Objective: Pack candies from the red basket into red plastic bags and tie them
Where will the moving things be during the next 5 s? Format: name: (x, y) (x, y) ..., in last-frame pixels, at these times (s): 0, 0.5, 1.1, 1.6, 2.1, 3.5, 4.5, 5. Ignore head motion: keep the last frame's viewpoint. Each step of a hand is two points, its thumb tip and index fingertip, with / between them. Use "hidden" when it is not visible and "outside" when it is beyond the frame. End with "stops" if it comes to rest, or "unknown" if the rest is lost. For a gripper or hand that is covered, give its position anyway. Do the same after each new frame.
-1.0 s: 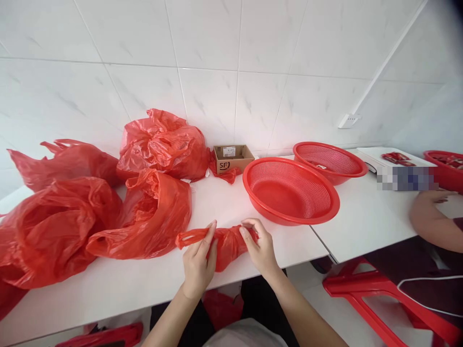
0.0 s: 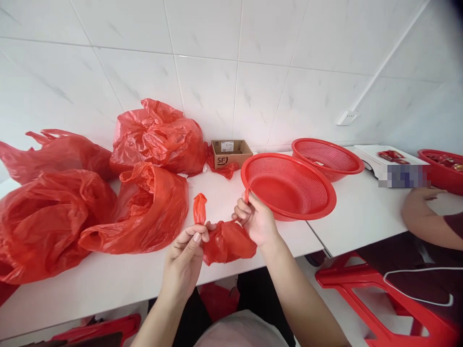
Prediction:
small red plastic bag: (227, 242) (234, 238) (216, 237) (229, 251) (219, 238) (218, 250) (224, 255) (220, 218)
left hand: (199, 236)/(204, 232) (227, 224)/(228, 220) (201, 209)/(201, 218) (228, 227)/(217, 230) (217, 219)/(201, 233) (221, 215)/(221, 213) (223, 213)/(222, 226) (225, 225)/(225, 224)
right hand: (248, 192)/(249, 202) (212, 189)/(209, 199) (225, 235)/(214, 239) (219, 200)/(211, 209) (235, 205)/(231, 218) (219, 224)/(218, 218) (226, 206)/(219, 200) (233, 222)/(228, 214)

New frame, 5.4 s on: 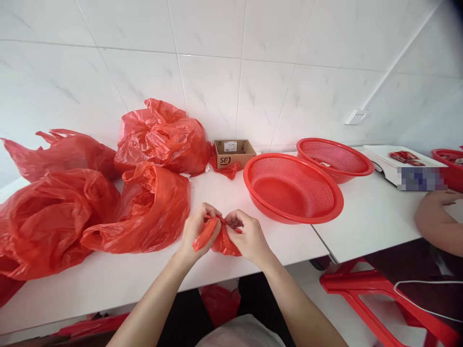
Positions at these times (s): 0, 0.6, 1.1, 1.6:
small red plastic bag: (224, 239) (219, 259) (216, 268) (210, 257)
left hand: (219, 222)/(214, 221) (217, 224)/(219, 221) (219, 227)/(219, 230) (208, 222)/(209, 223)
right hand: (226, 226)/(224, 226) (225, 227)/(223, 225) (241, 219)/(236, 222) (226, 236)/(230, 246)

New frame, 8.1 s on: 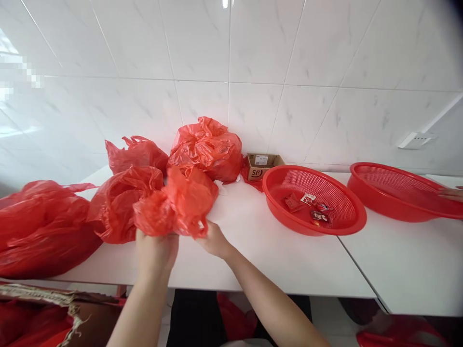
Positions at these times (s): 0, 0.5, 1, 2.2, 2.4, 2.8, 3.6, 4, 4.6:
small red plastic bag: (174, 207) (243, 231) (240, 250) (249, 259) (242, 267) (244, 261) (244, 243) (269, 265) (284, 297)
bunch of red, yellow and black wrapped candies: (293, 203) (293, 203) (293, 203) (293, 203) (293, 203) (293, 203) (293, 203) (298, 202) (299, 192)
left hand: (171, 204)/(167, 196) (210, 229)/(205, 238) (211, 226)/(204, 233) (215, 243)/(212, 237) (219, 246)/(218, 243) (198, 252)/(200, 235) (204, 231)/(212, 221) (234, 253)/(239, 240) (249, 247)/(250, 245)
right hand: (189, 233)/(189, 220) (275, 229)/(275, 229) (281, 230)/(282, 227) (328, 260)/(311, 249) (268, 279)/(251, 267) (269, 260)/(259, 244) (286, 271)/(274, 271) (298, 204)/(296, 193) (298, 189)/(295, 182)

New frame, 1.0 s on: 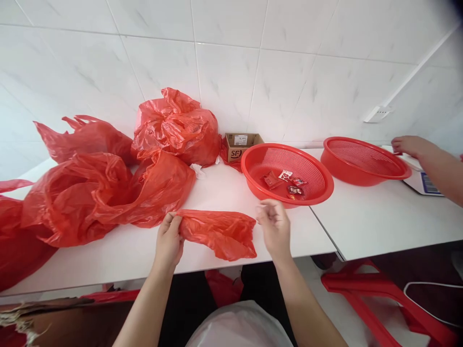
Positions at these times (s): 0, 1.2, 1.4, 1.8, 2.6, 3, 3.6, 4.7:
small red plastic bag: (218, 232) (227, 240) (218, 249) (222, 242) (223, 224) (246, 241) (260, 267) (256, 231)
bunch of red, yellow and black wrapped candies: (273, 180) (273, 180) (273, 180) (273, 180) (273, 180) (274, 179) (274, 169) (253, 226)
red candy with yellow lettering: (292, 197) (292, 197) (292, 197) (292, 197) (292, 197) (292, 197) (292, 197) (281, 191)
left hand: (184, 214)/(179, 221) (191, 229)/(187, 224) (195, 232)/(194, 229) (170, 242)/(173, 224) (181, 219)/(190, 208) (211, 236)/(217, 223) (225, 228)/(228, 226) (232, 223)/(229, 201)
right hand: (256, 208)/(258, 205) (296, 230)/(279, 222) (242, 256)/(224, 248) (247, 236)/(237, 223) (262, 244)/(252, 246) (274, 181)/(272, 170) (273, 166)/(270, 159) (283, 197)/(277, 192)

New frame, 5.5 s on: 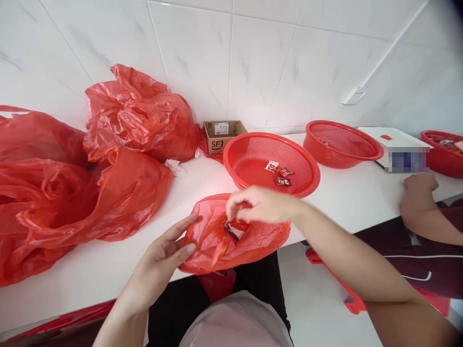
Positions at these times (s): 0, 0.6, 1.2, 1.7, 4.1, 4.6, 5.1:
small red plastic bag: (233, 234) (215, 211) (216, 224) (216, 222) (196, 219) (204, 225) (199, 200)
red plastic basket: (271, 165) (271, 165) (271, 165) (271, 165) (277, 171) (284, 167) (284, 167)
red candy with yellow lettering: (221, 251) (200, 266) (200, 266) (200, 266) hidden hidden hidden
bunch of red and white wrapped candies: (280, 173) (280, 173) (280, 173) (275, 171) (200, 222) (200, 222) hidden
left hand: (194, 241)/(197, 215) (192, 192)/(189, 181) (187, 218)/(185, 198) (165, 227)/(163, 212) unknown
right hand: (240, 215)/(229, 221) (222, 217)/(204, 209) (213, 234)/(194, 220) (282, 189)/(276, 175) (264, 215)/(252, 206) (252, 208)/(248, 188) (278, 133)/(278, 132)

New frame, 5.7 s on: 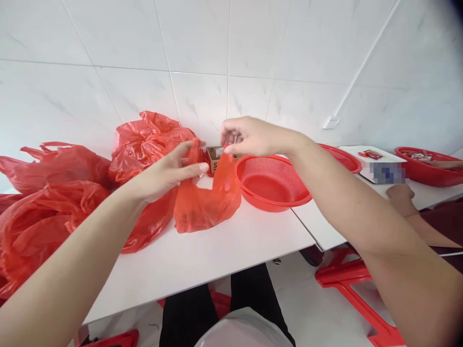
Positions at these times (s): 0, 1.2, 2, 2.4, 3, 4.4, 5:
small red plastic bag: (207, 200) (209, 221) (217, 214) (210, 227) (213, 228) (219, 227) (215, 234)
left hand: (207, 164)/(204, 148) (200, 184)/(206, 179) (199, 219)/(212, 222) (195, 223)/(200, 209) (197, 226)/(202, 227) (200, 228)/(206, 218) (216, 227)/(208, 208)
right hand: (226, 151)/(222, 147) (208, 186)/(202, 187) (217, 181)/(217, 185) (219, 205)/(217, 206) (226, 210)/(223, 213) (219, 190)/(220, 189) (202, 198)/(203, 209)

